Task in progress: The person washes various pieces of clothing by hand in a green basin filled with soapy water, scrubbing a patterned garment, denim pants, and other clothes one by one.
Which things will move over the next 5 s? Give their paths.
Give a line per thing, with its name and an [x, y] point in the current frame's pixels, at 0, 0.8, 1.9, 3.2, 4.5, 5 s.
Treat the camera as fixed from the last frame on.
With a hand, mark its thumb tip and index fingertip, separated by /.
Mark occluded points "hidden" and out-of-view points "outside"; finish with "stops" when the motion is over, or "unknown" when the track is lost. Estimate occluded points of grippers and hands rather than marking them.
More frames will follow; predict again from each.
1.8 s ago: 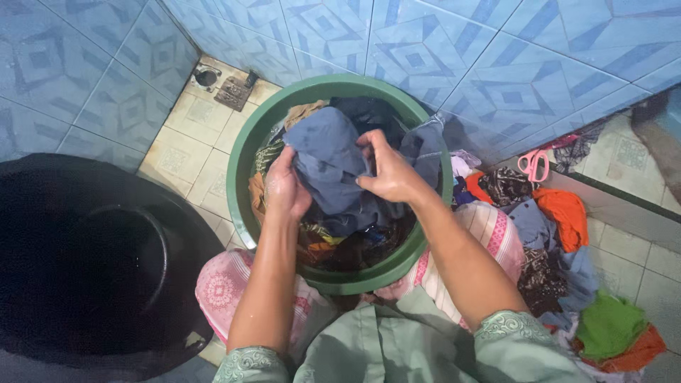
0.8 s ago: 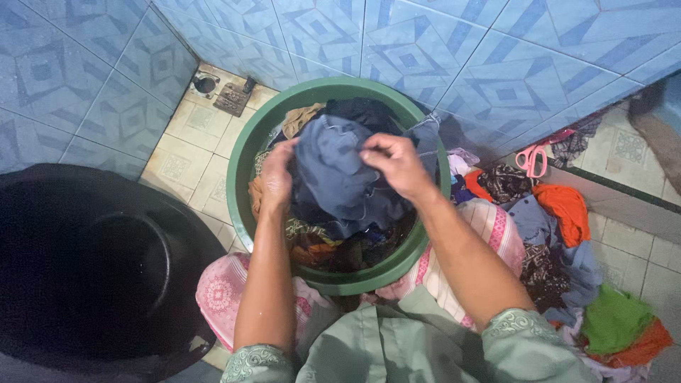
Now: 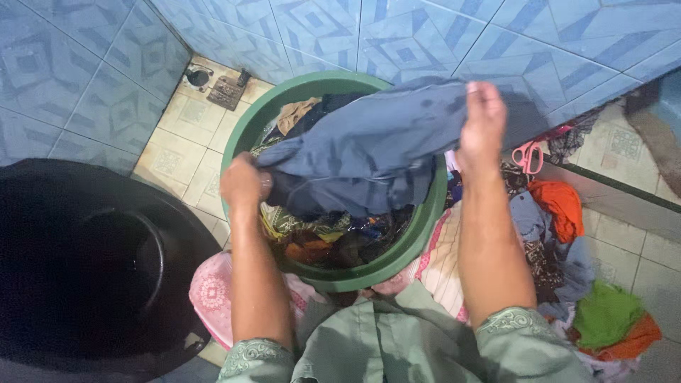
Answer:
dark blue-grey garment: [367, 144] [365, 173] [348, 185] [351, 180] [341, 168] [344, 177]
left hand: [261, 173]/[258, 160] [309, 189]/[299, 177] [315, 151]/[328, 148] [302, 161]/[307, 159] [343, 195]/[323, 135] [343, 195]/[319, 148]
right hand: [466, 93]/[458, 96] [424, 129]/[430, 100] [362, 168]/[361, 157] [384, 156]/[381, 138] [356, 184]/[362, 135] [354, 184]/[362, 150]

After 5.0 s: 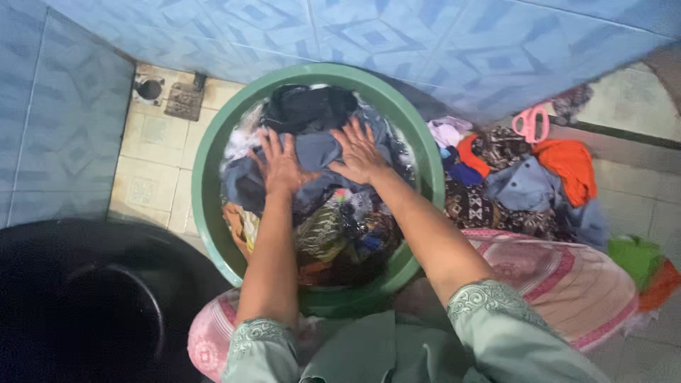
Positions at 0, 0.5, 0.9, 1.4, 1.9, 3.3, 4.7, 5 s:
dark blue-grey garment: [314, 165] [291, 156] stops
black, white and gold patterned garment: [496, 151] [496, 151] [479, 157] [483, 203] [373, 221] [310, 172] [298, 170] [297, 173]
light blue shirt: [529, 189] [529, 189] [529, 189] [529, 189] [455, 162] [420, 78] [377, 131] [372, 138]
left hand: [319, 182]/[286, 134] [401, 171]/[371, 115] [441, 212]/[450, 157] [467, 220]/[403, 134] [348, 179]/[308, 151] [289, 173]/[252, 145] [292, 175]/[258, 143] [290, 178]/[259, 144]
right hand: [330, 168]/[334, 130] [430, 148]/[438, 129] [449, 181]/[453, 174] [476, 170]/[462, 160] [345, 156]/[340, 135] [506, 79]/[466, 68] [373, 148]/[379, 132] [391, 180]/[401, 141]

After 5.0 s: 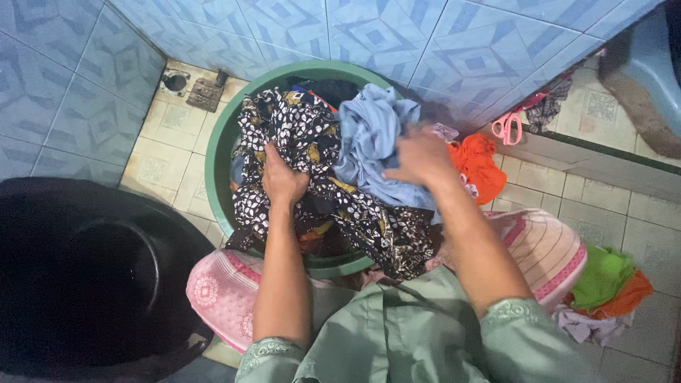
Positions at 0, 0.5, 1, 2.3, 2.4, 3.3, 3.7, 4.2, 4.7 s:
black, white and gold patterned garment: [306, 162] [307, 163] [308, 161] [320, 146] [323, 146] [282, 155] [283, 156] [288, 160] [288, 164]
light blue shirt: [375, 144] [380, 137] [370, 130] [337, 195] stops
left hand: [299, 172]/[273, 140] [297, 170]/[270, 140] [298, 172]/[272, 142] [245, 134]/[208, 114] [257, 126]/[212, 102] [189, 142]/[184, 126] [159, 147]/[168, 132] [166, 152]/[147, 149] [163, 155]/[156, 153]
right hand: [391, 178]/[401, 144] [404, 142]/[412, 134] [351, 158]/[358, 128] [480, 83]/[467, 80] [442, 96]/[430, 94] [340, 180]/[338, 143] [360, 125]/[356, 118] [441, 62]/[453, 67] [366, 144]/[361, 137]

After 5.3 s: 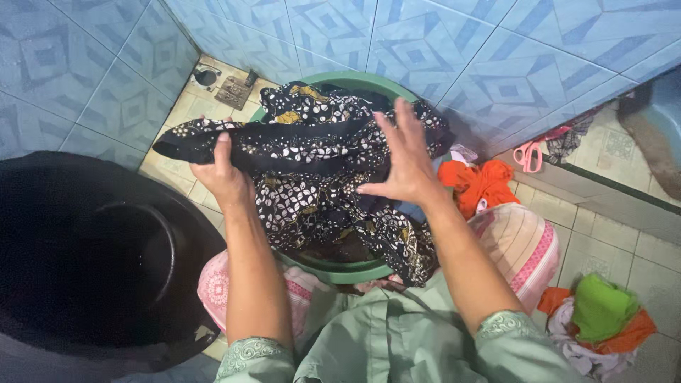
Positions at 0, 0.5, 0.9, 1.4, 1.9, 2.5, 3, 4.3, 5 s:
black, white and gold patterned garment: [317, 165] [322, 163] [322, 160] [328, 162] [345, 168] [334, 170] [332, 160] [326, 159] [280, 155]
left hand: [224, 134]/[204, 118] [190, 133]/[180, 127] [193, 134]/[175, 120] [170, 149]/[188, 137] [320, 169]/[324, 153] [330, 163]/[332, 147] [254, 141]/[253, 123] [362, 196]/[345, 147] [214, 158]/[223, 134]
right hand: [361, 186]/[383, 111] [402, 151]/[409, 133] [406, 124]/[424, 109] [406, 148]/[403, 135] [413, 104]/[420, 101] [347, 173]/[358, 146] [435, 110]/[431, 97] [348, 167]/[345, 140] [327, 241]/[336, 204]

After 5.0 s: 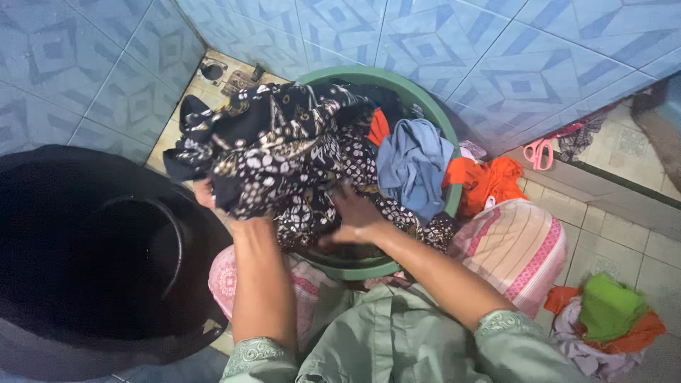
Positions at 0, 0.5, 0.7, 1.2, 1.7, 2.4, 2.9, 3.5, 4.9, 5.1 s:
black, white and gold patterned garment: [282, 154] [270, 161] [260, 174] [244, 207] [345, 168] [352, 151] [306, 146] [325, 136] [305, 129] [306, 128]
left hand: [215, 159]/[223, 135] [165, 159]/[176, 137] [166, 163]/[178, 142] [133, 164]/[147, 147] [193, 122]/[215, 120] [362, 194]/[351, 171] [239, 134]/[252, 120] [245, 128]/[265, 113] [213, 129]/[239, 105] [200, 129]/[225, 103]
right hand: [330, 241]/[340, 203] [367, 179]/[379, 143] [335, 181]/[349, 93] [312, 264]/[320, 244] [422, 150]/[410, 132] [327, 140]/[338, 152] [365, 180]/[356, 106] [423, 86]/[445, 44] [358, 182]/[375, 182] [404, 155]/[399, 152]

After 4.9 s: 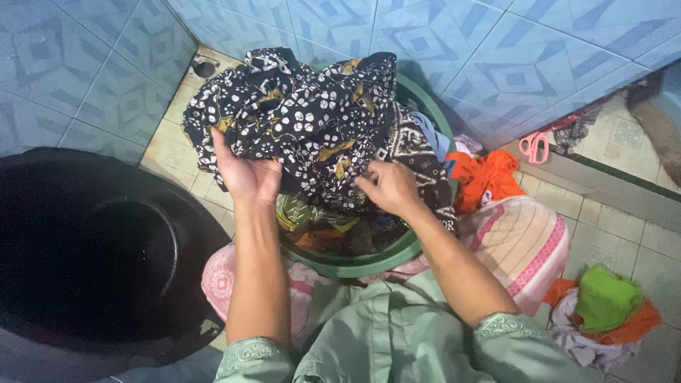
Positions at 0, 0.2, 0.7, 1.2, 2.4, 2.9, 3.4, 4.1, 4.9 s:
black, white and gold patterned garment: [303, 128] [305, 127] [314, 134] [301, 145] [362, 185] [344, 212] [347, 222] [344, 242] [339, 221]
bright orange garment with blue trim: [484, 178] [484, 178] [484, 178] [484, 178] [484, 178] [484, 178] [484, 178] [484, 178] [523, 187]
left hand: [211, 127]/[238, 103] [198, 127]/[224, 101] [196, 127]/[227, 100] [197, 129]/[216, 104] [336, 247]/[331, 242] [328, 251]/[312, 200] [340, 213]/[339, 207] [358, 234]/[357, 216] [448, 188]/[441, 173]
right hand: [356, 181]/[373, 181] [402, 154]/[398, 151] [481, 123]/[493, 121] [349, 207]/[358, 175] [341, 174]/[355, 155] [371, 241]/[378, 207] [369, 227]/[374, 222] [363, 234]/[363, 227] [454, 207]/[491, 180]

